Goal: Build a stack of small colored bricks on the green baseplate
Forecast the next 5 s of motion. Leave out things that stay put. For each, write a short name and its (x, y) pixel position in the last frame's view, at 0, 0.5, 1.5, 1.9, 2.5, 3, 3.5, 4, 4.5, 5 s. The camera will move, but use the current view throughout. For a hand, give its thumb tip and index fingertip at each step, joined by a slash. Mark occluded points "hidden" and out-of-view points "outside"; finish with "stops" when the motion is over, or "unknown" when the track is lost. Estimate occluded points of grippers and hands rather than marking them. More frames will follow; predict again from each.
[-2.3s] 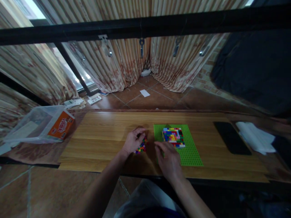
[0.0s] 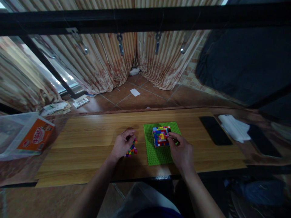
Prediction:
small dark brick: hidden hidden hidden hidden hidden (139, 148) (170, 140) (168, 137) stops
right hand: (170, 137)/(168, 134) (169, 136)/(168, 133) (136, 154)/(135, 151) (139, 151)/(136, 149) (142, 150)/(138, 149) (142, 150)/(137, 151) (172, 143)/(168, 140) (169, 137)/(169, 137) (171, 137)/(170, 135) (171, 136)/(171, 134)

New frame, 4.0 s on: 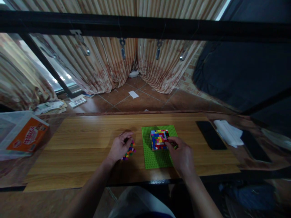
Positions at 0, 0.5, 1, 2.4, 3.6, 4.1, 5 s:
small dark red brick: hidden hidden hidden (147, 154) (168, 140) (169, 140) hidden
right hand: (167, 140)/(167, 140) (169, 140)/(168, 138) (169, 139)/(169, 138) (149, 156)/(146, 155) (169, 141)/(170, 139) (169, 141)/(170, 140) (137, 147)/(133, 148)

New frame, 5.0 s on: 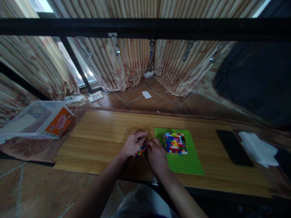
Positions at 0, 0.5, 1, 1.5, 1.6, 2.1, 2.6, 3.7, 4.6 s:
small green brick: (147, 145) (166, 153) (187, 145) (185, 145) (185, 145) (184, 145) hidden hidden hidden
small pink brick: hidden hidden hidden hidden hidden hidden hidden (177, 153) (185, 147)
right hand: (149, 146)/(145, 147) (169, 156)/(165, 154) (189, 147)/(185, 144) (185, 145)/(187, 141) (185, 145)/(187, 142) (185, 145)/(184, 142) (165, 151)/(159, 148) (179, 155)/(176, 153) (189, 149)/(184, 147)

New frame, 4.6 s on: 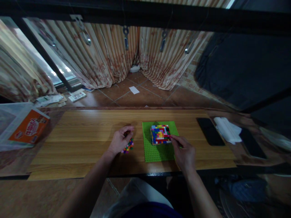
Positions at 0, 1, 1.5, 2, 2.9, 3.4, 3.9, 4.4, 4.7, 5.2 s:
small red brick: hidden hidden hidden hidden (157, 145) (166, 137) (168, 137) (168, 137) hidden hidden
right hand: (173, 138)/(169, 137) (172, 137)/(173, 132) (173, 141)/(172, 136) (133, 150)/(131, 146) (160, 149)/(156, 146) (170, 139)/(166, 136) (169, 137)/(171, 133) (169, 138)/(169, 133) (168, 143)/(168, 140) (135, 146)/(132, 144)

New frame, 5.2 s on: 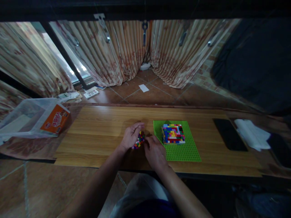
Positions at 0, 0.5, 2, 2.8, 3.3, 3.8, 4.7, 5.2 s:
right hand: (146, 143)/(143, 140) (146, 142)/(144, 143) (181, 138)/(179, 137) (180, 138)/(181, 135) (160, 143)/(154, 139) (145, 136)/(141, 135) (178, 142)/(173, 138) (178, 138)/(177, 137)

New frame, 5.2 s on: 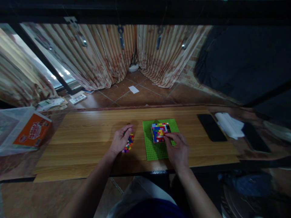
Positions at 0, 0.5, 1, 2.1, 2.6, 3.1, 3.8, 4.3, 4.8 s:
small colored brick: hidden hidden hidden hidden hidden (156, 140) (164, 134) (164, 136) hidden
right hand: (166, 137)/(165, 136) (169, 136)/(167, 135) (169, 134)/(171, 130) (138, 139)/(132, 138) (135, 138)/(131, 140) (158, 142)/(154, 141) (166, 136)/(165, 133) (165, 137)/(167, 132) (165, 139)/(167, 133)

